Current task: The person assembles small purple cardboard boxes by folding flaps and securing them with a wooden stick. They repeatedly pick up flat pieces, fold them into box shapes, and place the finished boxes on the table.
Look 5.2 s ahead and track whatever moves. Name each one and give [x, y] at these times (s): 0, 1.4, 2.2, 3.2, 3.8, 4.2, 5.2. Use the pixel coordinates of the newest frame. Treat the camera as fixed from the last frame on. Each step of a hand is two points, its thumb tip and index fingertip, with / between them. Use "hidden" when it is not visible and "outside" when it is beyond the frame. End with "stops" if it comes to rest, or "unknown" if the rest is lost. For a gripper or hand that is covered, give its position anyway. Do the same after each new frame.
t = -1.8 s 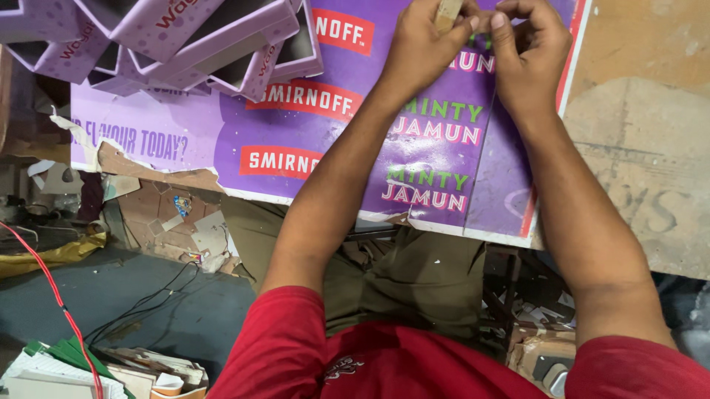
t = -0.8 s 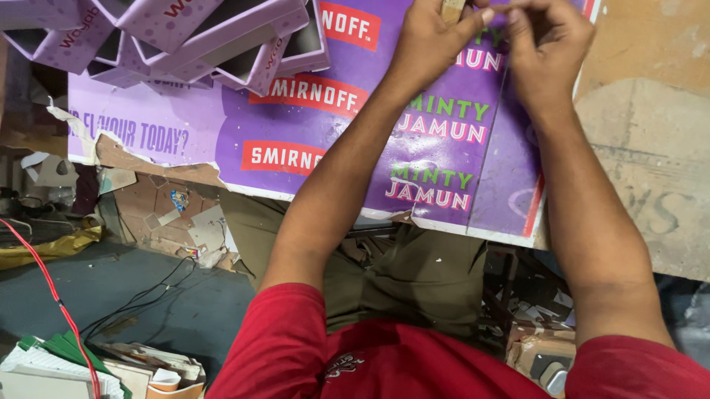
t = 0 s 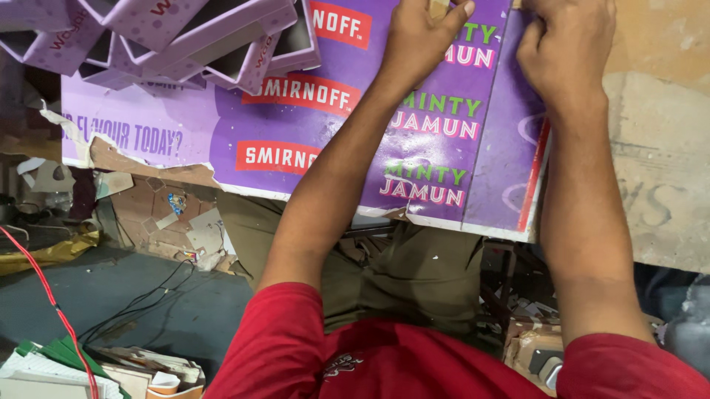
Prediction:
long flat wooden stick: [439, 7] [438, 5] [437, 6] [431, 6] outside outside [442, 2]
small purple notched cardboard box: hidden hidden hidden hidden hidden outside [508, 35]
left hand: [469, 4]/[460, 5] outside/[452, 15] outside/[446, 28] outside/[437, 31] outside/[444, 8] outside/[443, 10] [461, 36]/outside
right hand: [548, 30]/[529, 13] [548, 30]/[529, 11] [534, 32]/[506, 22] unknown

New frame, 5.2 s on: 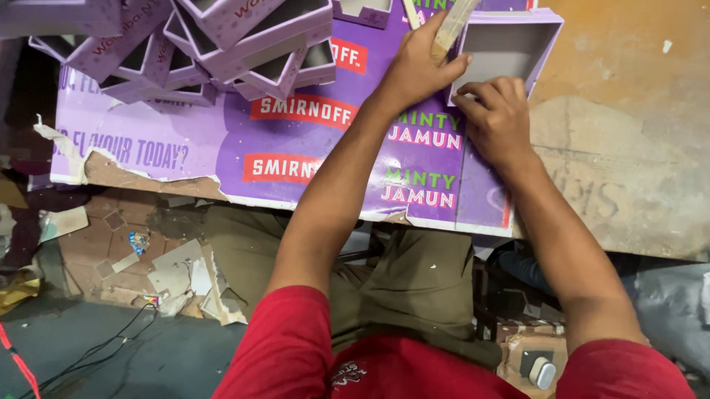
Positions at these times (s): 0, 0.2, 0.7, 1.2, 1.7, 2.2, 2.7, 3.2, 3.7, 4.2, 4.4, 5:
long flat wooden stick: [451, 28] [432, 23] [442, 32] [445, 21] [368, 148] hidden hidden hidden hidden hidden hidden [387, 190]
small purple notched cardboard box: [506, 55] [490, 52] [498, 59] [518, 54] [413, 107] [407, 124] [405, 121] [404, 122] [402, 126] [390, 120] [387, 134] [380, 122]
left hand: [468, 55]/[454, 11] [463, 37]/[447, 14] [470, 49]/[447, 56] [470, 20]/[463, 15] [359, 178]/[358, 149] [348, 154]/[355, 117] [358, 159]/[367, 125] [358, 153]/[368, 119] [361, 165]/[376, 124] [325, 179]/[332, 135] [318, 164]/[331, 118] [364, 219]/[388, 181]
right hand: [469, 106]/[457, 99] [478, 103]/[467, 100] [516, 71]/[538, 57] [519, 73]/[573, 37] [437, 129]/[463, 98] [409, 156]/[437, 131] [407, 158]/[436, 129] [406, 161]/[434, 133] [412, 151]/[439, 132] [422, 132]/[445, 100] [392, 199]/[386, 161] [385, 187]/[407, 162]

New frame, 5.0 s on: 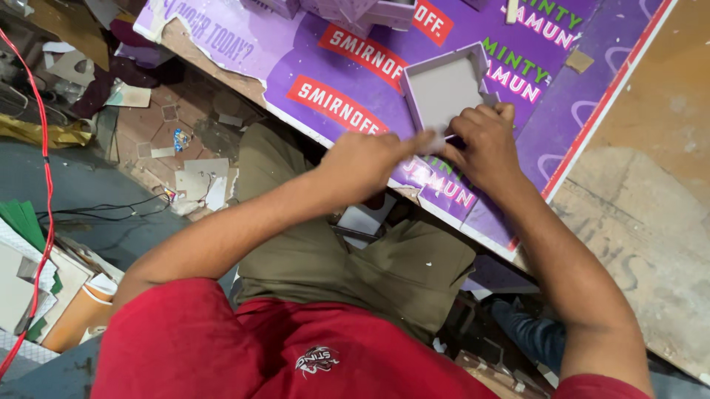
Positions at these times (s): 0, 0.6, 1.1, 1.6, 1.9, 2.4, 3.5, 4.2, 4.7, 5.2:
long flat wooden stick: [430, 144] [428, 131] [413, 102] [398, 75] [415, 179] [411, 121] [414, 84] [432, 95] [366, 71] [350, 93]
small purple notched cardboard box: [448, 92] [448, 91] [449, 89] [454, 88] [453, 92] [419, 127] [426, 129] [430, 132] [424, 137] [434, 95]
left hand: [397, 164]/[435, 135] [421, 136]/[437, 114] [376, 75]/[404, 34] [383, 85]/[420, 57] [404, 179]/[447, 163] [391, 140]/[412, 105] [401, 116]/[428, 73] [409, 127]/[436, 86] [358, 84]/[370, 54] [368, 104]/[359, 71]
right hand: [426, 154]/[456, 139] [424, 152]/[451, 136] [423, 148]/[459, 139] [425, 147]/[459, 135] [426, 151]/[456, 137] [439, 165]/[429, 159] [446, 176]/[434, 156] [444, 177]/[433, 162] [433, 185]/[431, 172] [413, 151]/[418, 131]

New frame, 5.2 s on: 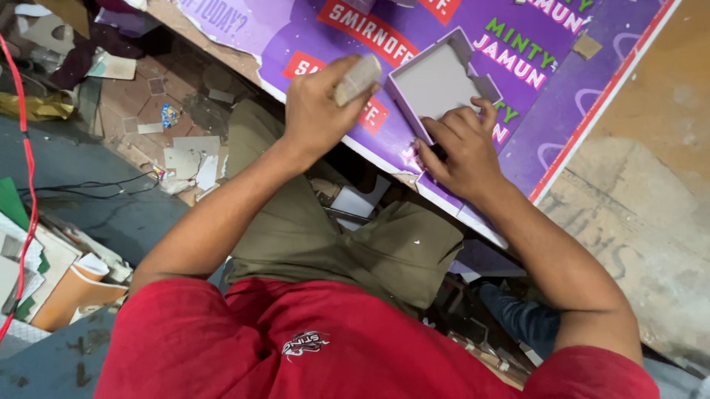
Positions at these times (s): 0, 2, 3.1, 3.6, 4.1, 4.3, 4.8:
long flat wooden stick: [355, 81] [634, 29] [544, 56] [573, 41] [575, 45] [580, 39] [560, 49]
left hand: [374, 93]/[365, 57] outside [547, 63]/[561, 38] [537, 54]/[550, 35] [534, 51]/[544, 37] [545, 61]/[557, 27] [538, 55]/[560, 29]
right hand: [418, 143]/[423, 122] [474, 144]/[481, 135] [444, 148]/[448, 141] [441, 150]/[445, 143] [440, 152]/[442, 140] [439, 153]/[440, 142] [436, 153]/[436, 143]

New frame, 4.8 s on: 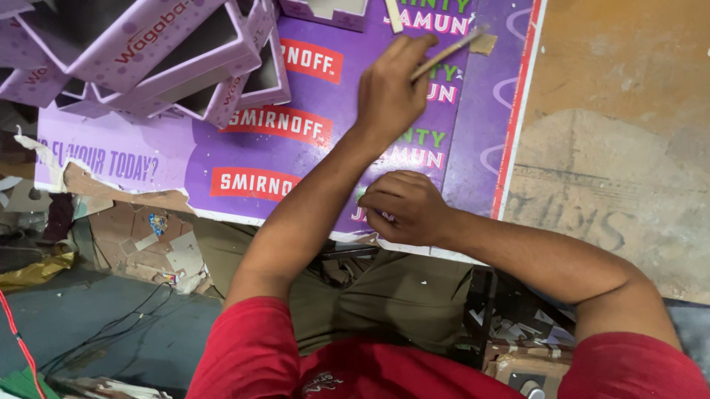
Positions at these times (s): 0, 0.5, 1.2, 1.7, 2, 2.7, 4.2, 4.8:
long flat wooden stick: [446, 53] [435, 53] [449, 60] [470, 39] [461, 53] [471, 44] [460, 47] [484, 50]
left hand: [428, 66]/[435, 36] [430, 49]/[417, 25] [418, 73]/[417, 79] [426, 74]/[434, 79] [433, 78]/[434, 85] [434, 82]/[443, 70] [435, 83]/[438, 82] [445, 81]/[446, 77]

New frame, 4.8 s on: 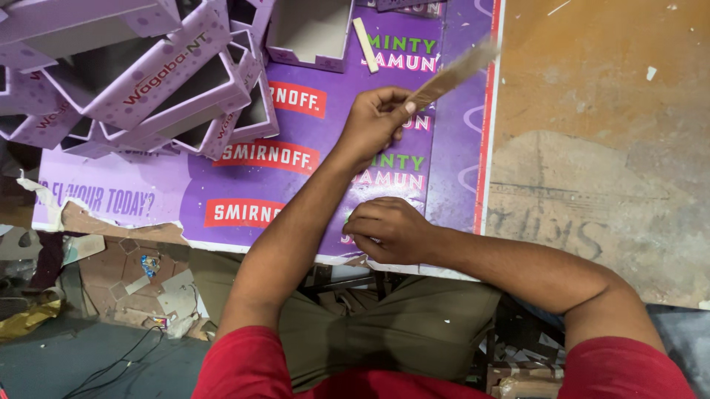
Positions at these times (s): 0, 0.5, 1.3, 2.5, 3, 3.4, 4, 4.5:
long flat wooden stick: [448, 78] [439, 59] [453, 84] [475, 145] [488, 141] [485, 155] [465, 133] [446, 97]
left hand: [415, 106]/[417, 102] [409, 103]/[409, 110] [410, 110]/[413, 111] [432, 132]/[435, 131] [428, 136]/[432, 140] [441, 147]/[441, 151] [418, 130]/[416, 131] [396, 103]/[397, 92]
right hand: [356, 234]/[348, 233] [356, 234]/[349, 233] [358, 234]/[351, 233] [357, 228]/[350, 227] [360, 227]/[352, 227] [359, 229]/[352, 229] [360, 229]/[352, 229] [364, 221]/[358, 221]

